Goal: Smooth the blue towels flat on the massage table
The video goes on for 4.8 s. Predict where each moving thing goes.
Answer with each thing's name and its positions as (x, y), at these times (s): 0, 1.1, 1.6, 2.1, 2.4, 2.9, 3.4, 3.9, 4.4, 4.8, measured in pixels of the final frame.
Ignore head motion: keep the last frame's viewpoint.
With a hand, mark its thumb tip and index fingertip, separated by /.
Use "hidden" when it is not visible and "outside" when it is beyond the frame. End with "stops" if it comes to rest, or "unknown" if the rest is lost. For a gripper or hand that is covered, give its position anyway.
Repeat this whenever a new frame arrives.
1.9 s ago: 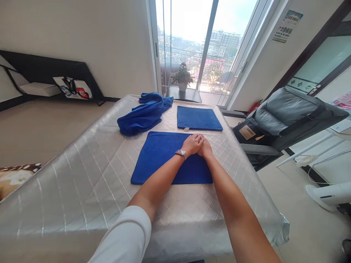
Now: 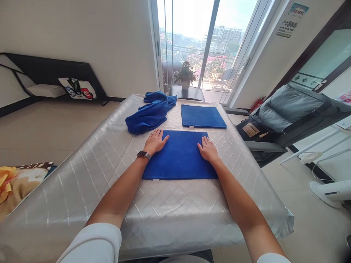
left hand: (168, 137)/(162, 131) (180, 146)/(175, 138) (173, 149)/(167, 140) (167, 147)/(160, 139) (164, 146)/(157, 138) (163, 144)/(156, 137) (208, 152)/(205, 144) (183, 151)/(178, 142) (171, 151)/(165, 142) (163, 147)/(157, 140)

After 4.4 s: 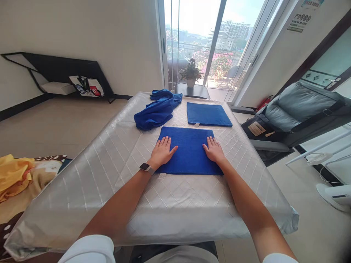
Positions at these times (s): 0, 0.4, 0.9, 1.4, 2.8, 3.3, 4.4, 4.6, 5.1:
left hand: (178, 147)/(172, 138) (170, 144)/(164, 136) (169, 144)/(162, 136) (211, 161)/(208, 149) (171, 166)/(166, 152) (213, 172)/(209, 156) (169, 171)/(167, 157) stops
right hand: (204, 145)/(208, 138) (206, 145)/(209, 138) (208, 154)/(211, 146) (207, 154)/(210, 146) (208, 171)/(210, 160) (211, 171)/(210, 161) (212, 172)/(210, 161) (211, 162)/(210, 154) (205, 145)/(208, 139)

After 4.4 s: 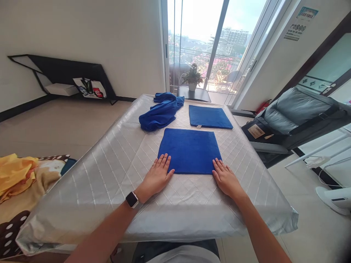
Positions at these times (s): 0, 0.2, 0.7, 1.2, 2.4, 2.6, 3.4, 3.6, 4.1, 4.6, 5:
left hand: (173, 170)/(170, 157) (173, 170)/(170, 157) (173, 171)/(169, 158) (211, 150)/(208, 143) (174, 143)/(167, 136) (174, 144)/(167, 136) (212, 141)/(208, 135) (209, 139)/(205, 133) (178, 136)/(170, 130) (178, 136)/(171, 130) (175, 130)/(169, 128)
right hand: (214, 171)/(212, 161) (213, 162)/(211, 154) (207, 146)/(210, 140) (207, 147)/(209, 140) (207, 138)/(209, 133) (208, 138)/(210, 133) (208, 139)/(209, 133) (208, 138)/(209, 133) (207, 138)/(210, 133) (208, 144)/(210, 139) (207, 144)/(210, 139)

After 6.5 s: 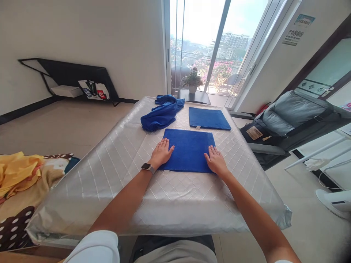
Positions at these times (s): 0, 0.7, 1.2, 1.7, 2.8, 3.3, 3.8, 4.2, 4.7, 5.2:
left hand: (173, 147)/(167, 140) (195, 157)/(192, 144) (189, 156)/(184, 146) (174, 159)/(168, 148) (180, 160)/(177, 149) (202, 146)/(198, 139) (171, 141)/(164, 135) (170, 141)/(165, 135) (170, 141)/(164, 136) (208, 139)/(204, 135)
right hand: (205, 154)/(209, 147) (206, 157)/(209, 149) (205, 157)/(208, 149) (206, 157)/(209, 149) (204, 146)/(207, 140) (205, 146)/(208, 141) (205, 146)/(208, 141) (206, 139)/(209, 134) stops

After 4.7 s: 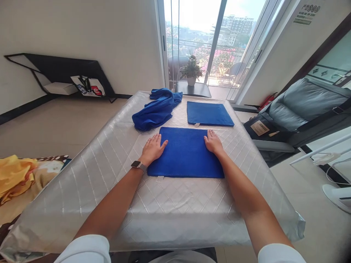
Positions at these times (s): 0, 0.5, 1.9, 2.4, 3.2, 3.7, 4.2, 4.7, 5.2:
left hand: (166, 141)/(160, 135) (209, 138)/(205, 133) (173, 131)/(167, 126) (180, 131)/(175, 124) (179, 144)/(174, 136) (173, 143)/(166, 136) (171, 143)/(165, 136) (214, 163)/(212, 150) (170, 160)/(164, 148)
right hand: (205, 136)/(209, 131) (206, 137)/(208, 131) (207, 138)/(208, 131) (205, 142)/(209, 136) (205, 143)/(209, 136) (206, 142)/(210, 135) (205, 152)/(211, 144) stops

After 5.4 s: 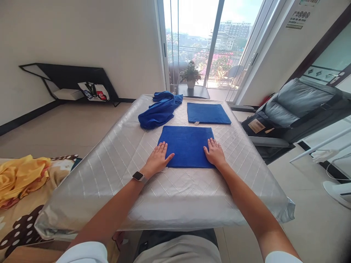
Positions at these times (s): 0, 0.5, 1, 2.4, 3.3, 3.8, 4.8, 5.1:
left hand: (173, 154)/(166, 144) (173, 155)/(166, 144) (210, 162)/(206, 150) (175, 166)/(175, 155) (163, 160)/(156, 150) (211, 150)/(208, 141) (171, 139)/(162, 135) (171, 139)/(162, 134)
right hand: (205, 146)/(209, 139) (206, 159)/(210, 150) (206, 159)/(209, 151) (207, 159)/(210, 150) (205, 144)/(208, 138) (206, 145)/(208, 138) (206, 142)/(209, 134) (205, 133)/(208, 129)

